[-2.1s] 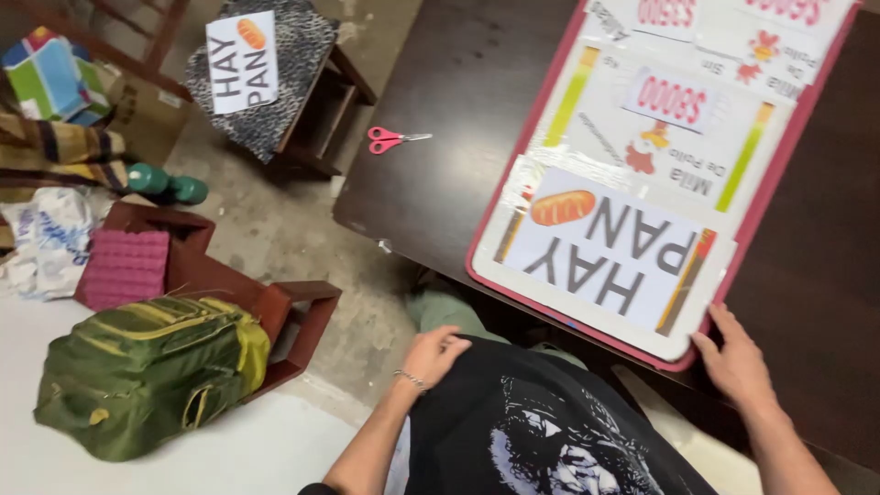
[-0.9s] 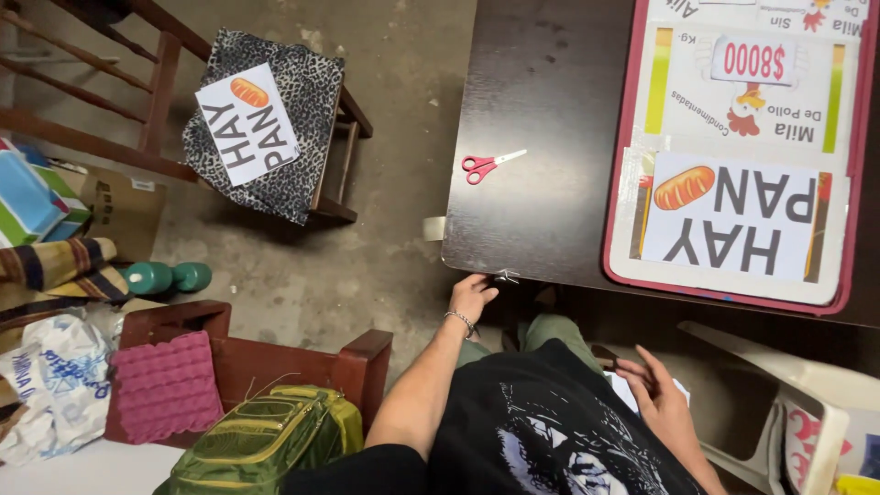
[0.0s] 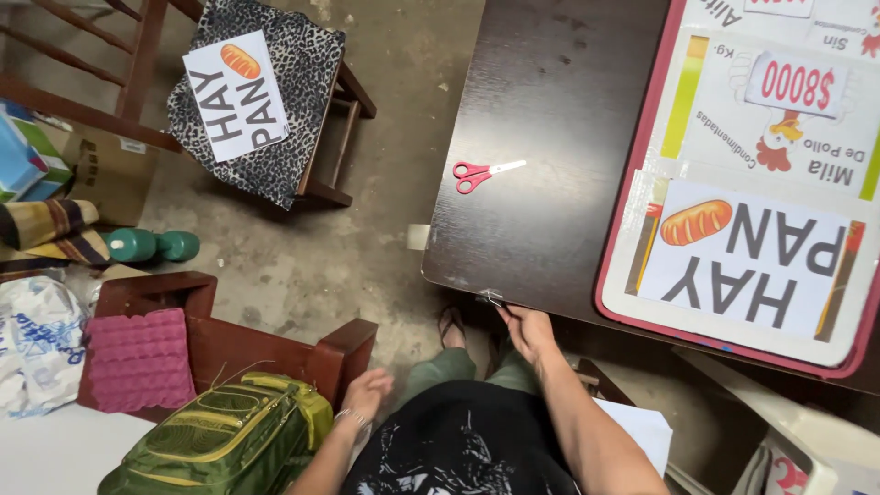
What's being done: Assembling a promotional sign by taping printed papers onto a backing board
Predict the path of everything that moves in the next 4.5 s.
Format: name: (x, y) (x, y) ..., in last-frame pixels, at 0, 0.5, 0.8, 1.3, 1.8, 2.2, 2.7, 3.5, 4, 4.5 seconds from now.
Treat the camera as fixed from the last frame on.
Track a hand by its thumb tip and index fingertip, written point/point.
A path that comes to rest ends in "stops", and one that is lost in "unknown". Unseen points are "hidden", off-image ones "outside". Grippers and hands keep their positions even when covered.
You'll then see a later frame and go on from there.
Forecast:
strip of clear tape: (494, 301) (492, 293) (495, 296) (496, 307) (496, 326) (487, 335) (489, 341) (534, 316) (625, 352) (845, 302)
left hand: (385, 385)/(387, 370) (374, 386)/(365, 373) (390, 383)/(384, 370) (408, 380)/(404, 367) (442, 375)/(431, 355) (468, 359)/(458, 344) (492, 285)/(490, 291) (490, 237)/(485, 234) (558, 212)/(544, 213) (752, 173)/(732, 177)
right hand: (507, 307)/(511, 293) (498, 295)/(500, 286) (508, 294)/(515, 282) (499, 320)/(495, 322) (478, 378)/(476, 377) (458, 403)/(463, 398) (454, 422)/(459, 411) (555, 375)/(550, 368) (648, 419)/(656, 421) (838, 391)/(836, 396)

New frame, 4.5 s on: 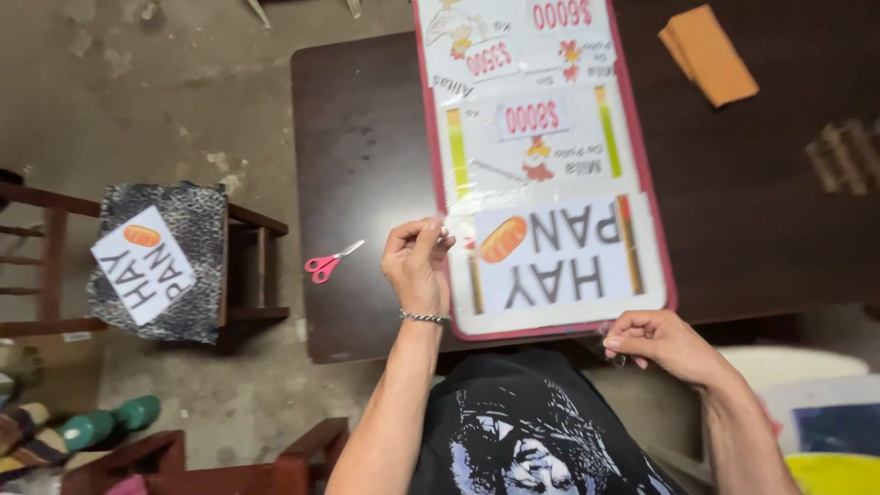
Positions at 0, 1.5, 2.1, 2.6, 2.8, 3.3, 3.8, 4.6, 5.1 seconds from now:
strip of clear tape: (529, 286) (570, 257) (583, 266) (584, 277) (580, 280) (567, 287) (558, 286) stops
left hand: (435, 222)/(428, 228) (468, 250)/(450, 232) (469, 270)/(470, 267) (487, 299)/(475, 284) (479, 297)/(477, 294) (478, 301)/(468, 289) (479, 297)/(461, 282) stops
right hand: (607, 344)/(609, 349) (677, 275)/(677, 260) (692, 258)/(690, 260) (686, 263)/(686, 258) (680, 266)/(678, 263) (658, 275)/(659, 267) (638, 279)/(646, 264) stops

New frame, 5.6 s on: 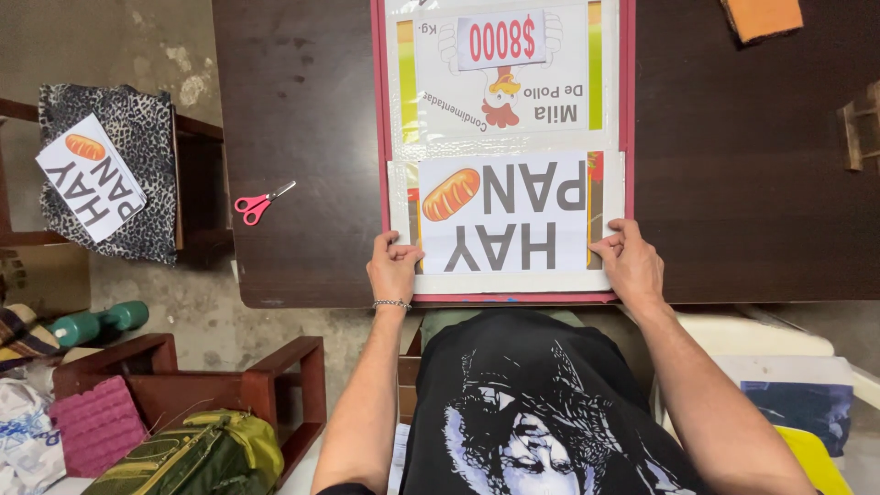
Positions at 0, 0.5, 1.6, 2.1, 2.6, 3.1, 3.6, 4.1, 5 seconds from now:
left hand: (422, 255)/(400, 235) (421, 256)/(398, 237) (421, 255)/(392, 239) (498, 295)/(479, 261) (524, 312)/(492, 247) (486, 293)/(435, 240) (497, 312)/(476, 269) (535, 316)/(520, 253) (588, 311)/(561, 236)

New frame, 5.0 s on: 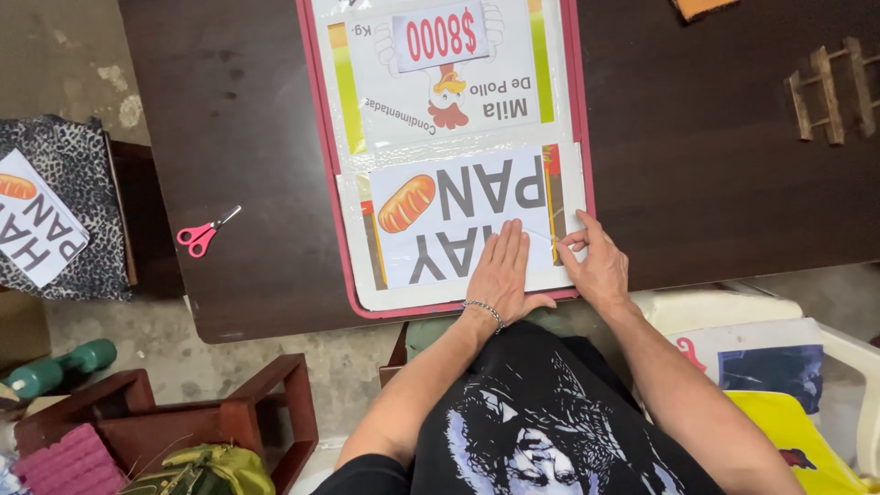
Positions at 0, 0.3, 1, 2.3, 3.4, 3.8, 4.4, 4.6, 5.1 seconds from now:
left hand: (559, 309)/(526, 235) (568, 305)/(535, 231) (585, 301)/(551, 223) (513, 326)/(508, 287) (513, 325)/(506, 287) (513, 327)/(507, 288) (479, 312)/(471, 293) (441, 312)/(431, 298) (435, 316)/(423, 304)
right hand: (560, 249)/(576, 213) (559, 247)/(578, 212) (570, 242)/(589, 209) (493, 288)/(495, 252) (505, 267)/(518, 234) (528, 252)/(545, 222) (485, 307)/(481, 274) (459, 303)/(450, 269) (445, 293)/(423, 260)

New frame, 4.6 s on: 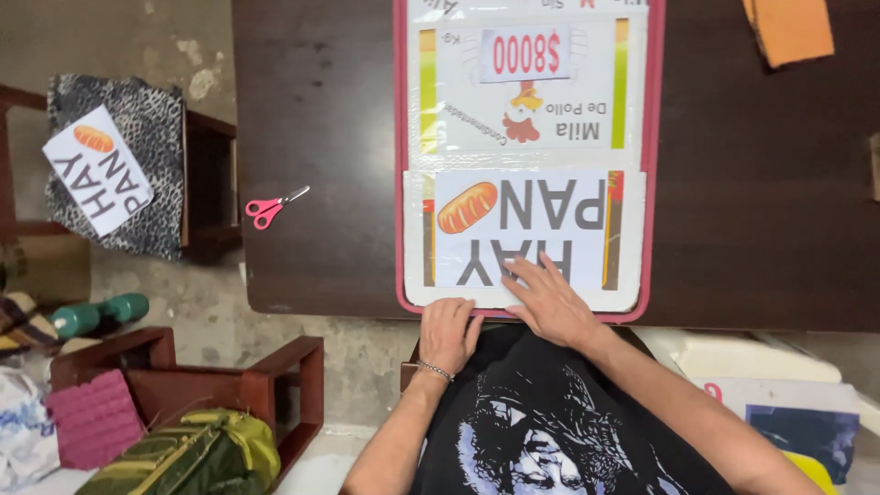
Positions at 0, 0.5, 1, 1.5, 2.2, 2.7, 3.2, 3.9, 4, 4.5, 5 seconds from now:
left hand: (483, 317)/(474, 302) (476, 321)/(466, 307) (476, 319)/(465, 306) (477, 318)/(465, 306) (478, 317)/(464, 304) (484, 298)/(472, 279) (494, 301)/(462, 274) (479, 305)/(460, 282) (485, 301)/(464, 273) (480, 295)/(452, 270) (477, 298)/(447, 268)
right hand: (504, 311)/(498, 277) (491, 300)/(473, 264) (482, 299)/(461, 262) (471, 295)/(454, 258) (454, 281)/(435, 243) (490, 326)/(484, 288) stops

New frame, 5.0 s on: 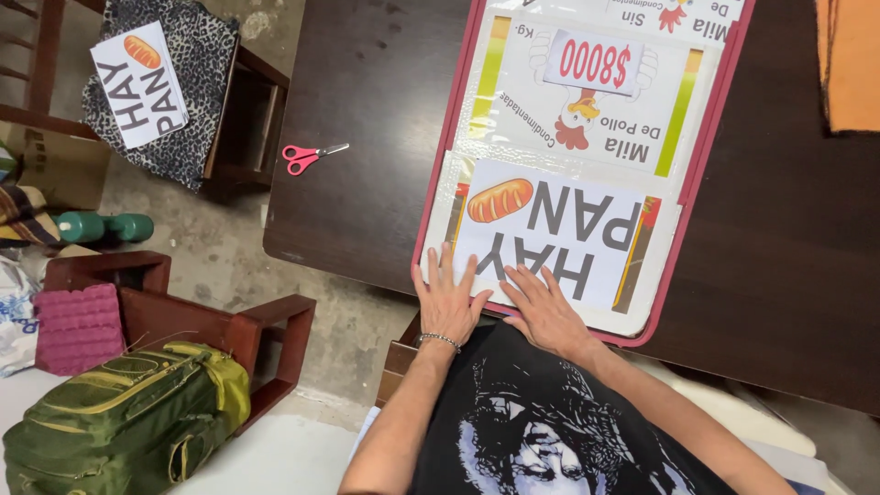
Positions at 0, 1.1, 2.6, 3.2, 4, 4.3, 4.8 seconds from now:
left hand: (492, 290)/(470, 255) (493, 282)/(454, 232) (486, 281)/(458, 246) (480, 247)/(418, 228) (488, 254)/(420, 230) (446, 234)/(422, 232) (449, 243)/(421, 231)

